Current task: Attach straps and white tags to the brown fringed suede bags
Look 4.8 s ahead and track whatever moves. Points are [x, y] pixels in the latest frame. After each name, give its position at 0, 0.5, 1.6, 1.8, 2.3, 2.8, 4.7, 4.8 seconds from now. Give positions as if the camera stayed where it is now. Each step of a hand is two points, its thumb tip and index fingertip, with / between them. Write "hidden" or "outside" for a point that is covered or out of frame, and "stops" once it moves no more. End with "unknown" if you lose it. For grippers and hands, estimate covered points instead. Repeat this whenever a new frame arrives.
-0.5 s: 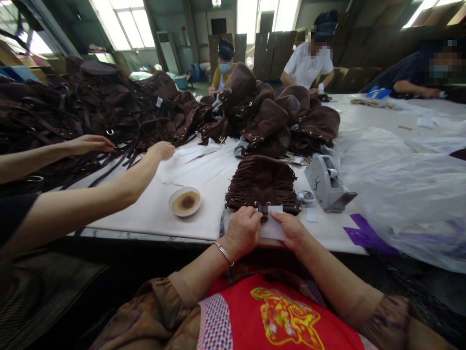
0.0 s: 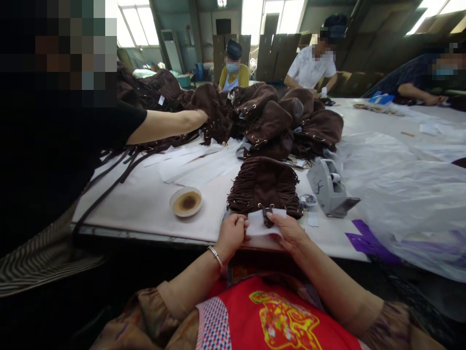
white tissue paper sheet: [262, 224] [270, 228] [271, 224] [274, 223] [274, 224] [272, 224] [262, 216] [262, 218]
left hand: [245, 218]/[249, 220] [268, 211]/[271, 220] [261, 212]/[267, 222] [271, 215]/[272, 227] [274, 216]/[271, 221] [272, 219]/[270, 221] [262, 215]/[263, 221] [262, 215]/[262, 221]
right hand: [267, 215]/[267, 212] [269, 218]/[267, 217] [274, 219]/[274, 220] [274, 219]/[273, 220] [280, 224]/[276, 229] [278, 222]/[272, 220] [357, 199]/[356, 203] [353, 206]/[352, 211]

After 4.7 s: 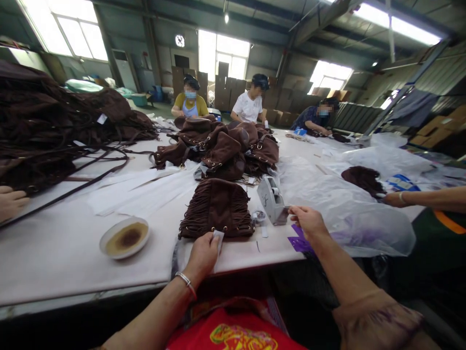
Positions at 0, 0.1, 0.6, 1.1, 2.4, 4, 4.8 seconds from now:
white tissue paper sheet: [218, 239] [218, 240] [218, 239] [215, 239] [218, 243] [214, 249] [214, 247]
left hand: [217, 238]/[219, 244] [217, 238]/[218, 244] [218, 240]/[219, 245] [218, 244]/[213, 237] [215, 240]/[220, 240] [216, 262]/[218, 254] [213, 249]/[216, 255]
right hand: [289, 209]/[289, 212] [287, 215]/[288, 218] [228, 243]/[234, 252] [216, 238]/[222, 244] [215, 240]/[222, 237] [212, 250]/[220, 257] [270, 213]/[268, 211]

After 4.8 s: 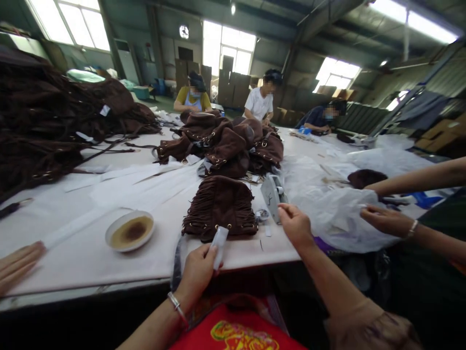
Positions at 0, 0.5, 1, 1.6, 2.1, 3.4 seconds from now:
left hand: [218, 246]/[220, 252] [219, 247]/[219, 246] [219, 248]/[221, 247] [217, 253]/[221, 255] [216, 251]/[221, 251] [214, 232]/[222, 247]
right hand: [276, 212]/[274, 210] [292, 202]/[293, 204] unknown

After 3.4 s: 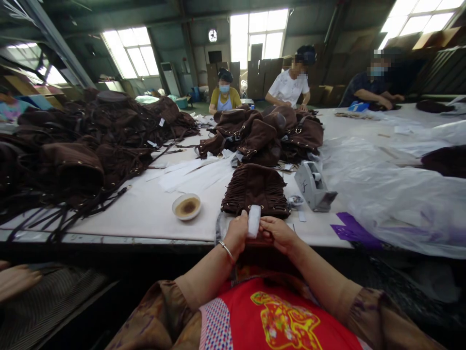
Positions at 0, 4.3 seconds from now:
brown fringed suede bag: [255, 191] [251, 177]
left hand: [246, 209]/[254, 221] [223, 179]/[223, 176]
right hand: [258, 221]/[260, 227] [276, 190]/[281, 184]

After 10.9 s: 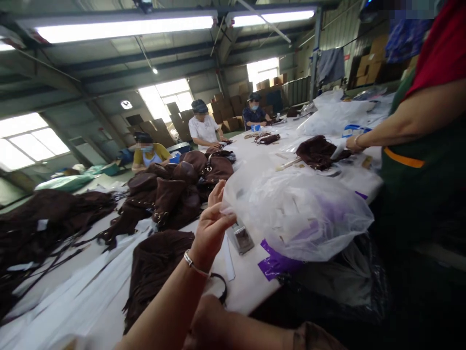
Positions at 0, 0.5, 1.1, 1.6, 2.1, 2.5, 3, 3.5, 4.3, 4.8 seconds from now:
small white tissue piece: [228, 206] outside outside outside outside outside outside outside outside [167, 347]
brown strap with metal buckle: hidden [203, 302] outside outside outside outside outside outside outside outside
left hand: [235, 212]/[237, 214] outside outside outside outside outside outside outside outside [159, 348]/outside

